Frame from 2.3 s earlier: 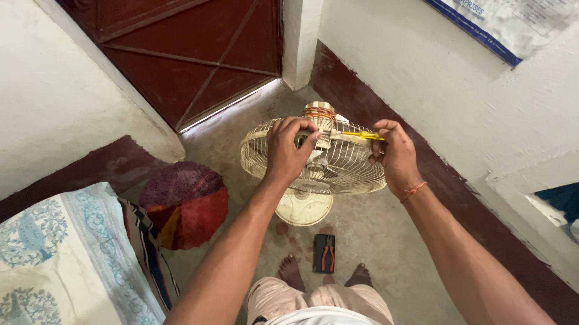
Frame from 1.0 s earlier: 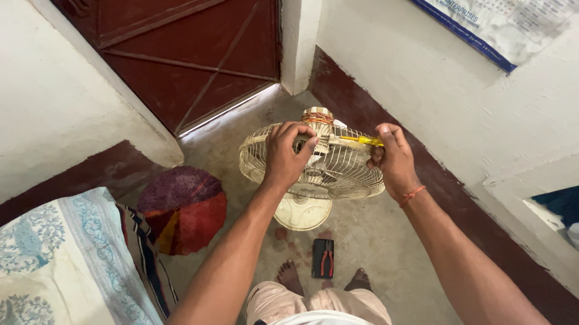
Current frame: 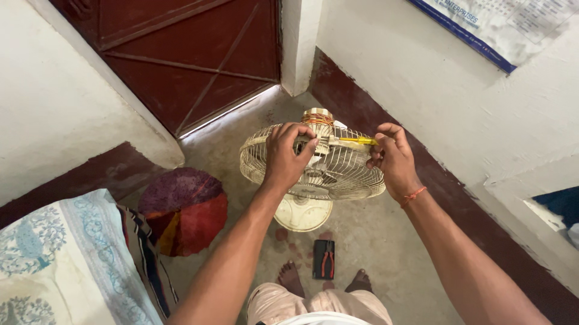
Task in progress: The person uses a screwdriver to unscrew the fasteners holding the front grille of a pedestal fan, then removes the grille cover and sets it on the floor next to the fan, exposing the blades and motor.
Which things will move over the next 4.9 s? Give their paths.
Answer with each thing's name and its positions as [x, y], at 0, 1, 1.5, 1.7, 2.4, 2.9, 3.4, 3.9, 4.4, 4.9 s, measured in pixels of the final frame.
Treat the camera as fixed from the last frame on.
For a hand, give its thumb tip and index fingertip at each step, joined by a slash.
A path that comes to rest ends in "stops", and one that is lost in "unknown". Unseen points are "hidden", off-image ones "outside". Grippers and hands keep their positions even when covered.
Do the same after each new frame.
left hand: [317, 142]/[310, 137] [318, 142]/[311, 136] [318, 143]/[311, 138] [318, 142]/[311, 138] [317, 142]/[311, 137] [326, 153]/[312, 134] [325, 169]/[315, 126] [326, 164]/[315, 125] [326, 159]/[315, 122] [326, 159]/[312, 124]

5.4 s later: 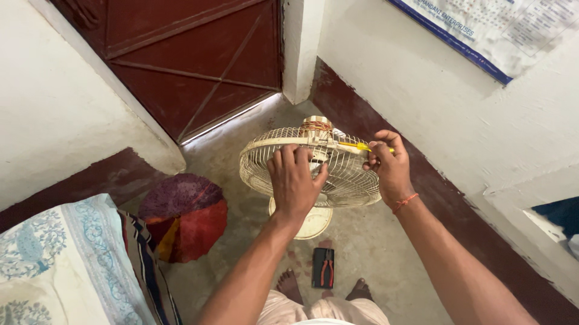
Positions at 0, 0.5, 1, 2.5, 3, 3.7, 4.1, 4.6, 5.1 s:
yellow screwdriver: [362, 146] [362, 147] [363, 150] [403, 165] [388, 225] [382, 278] [419, 301] [459, 317] [481, 319]
round wire front fan grille: [312, 181] [311, 181] [312, 182] [316, 181] [325, 199] [317, 233] [329, 251] [352, 268] [380, 258]
left hand: [324, 165]/[309, 155] [327, 165]/[308, 155] [324, 165]/[311, 157] [320, 167]/[305, 162] [323, 192]/[308, 189] [277, 259]/[264, 259] [249, 235]/[252, 226] [266, 282]/[263, 250] [290, 243]/[286, 222]
right hand: [373, 144]/[376, 137] [373, 146]/[377, 138] [374, 148]/[377, 140] [387, 150]/[388, 164] [385, 187]/[381, 198] [375, 250]/[375, 253] [411, 286]/[409, 261] [452, 286]/[441, 276] [468, 297]/[469, 270]

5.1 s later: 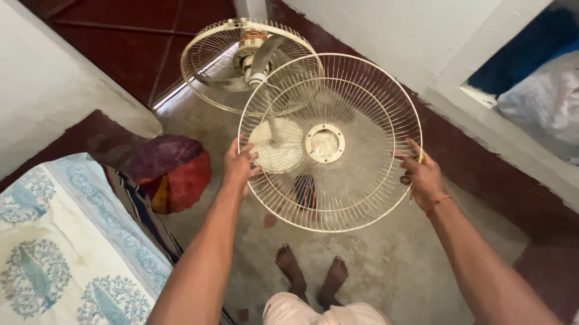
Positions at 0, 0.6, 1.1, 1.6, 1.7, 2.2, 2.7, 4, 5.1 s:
yellow screwdriver: [417, 175] [449, 177] [475, 164] [472, 160] [470, 160] [458, 161] [424, 152] [383, 154] [368, 140]
round wire front fan grille: [327, 144] [358, 134] [387, 126] [391, 122] [391, 122] [387, 126] [368, 126] [343, 141] [340, 144]
left hand: [248, 148]/[243, 133] [278, 131]/[276, 109] [312, 118]/[309, 99] [321, 117]/[318, 97] [320, 116]/[317, 98] [325, 120]/[325, 104] [324, 119]/[312, 108] [314, 136]/[304, 131] [330, 112]/[339, 113]
right hand: [404, 160]/[406, 140] [434, 164]/[441, 148] [459, 155]/[465, 143] [456, 151]/[461, 143] [456, 151]/[461, 142] [446, 152]/[451, 144] [418, 147]/[424, 142] [379, 152]/[382, 148] [373, 126]/[375, 120]

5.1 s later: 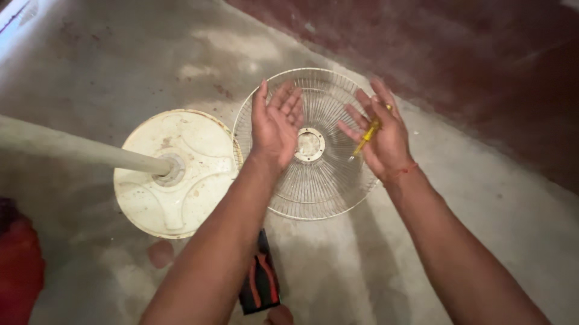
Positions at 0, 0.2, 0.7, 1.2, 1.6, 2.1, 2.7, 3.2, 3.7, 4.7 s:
yellow screwdriver: [367, 136] [372, 129] [530, 83] hidden hidden hidden hidden hidden hidden hidden
left hand: [260, 83]/[290, 80] [253, 69]/[308, 63] outside unknown
right hand: [376, 100]/[376, 82] [386, 87]/[382, 55] outside unknown

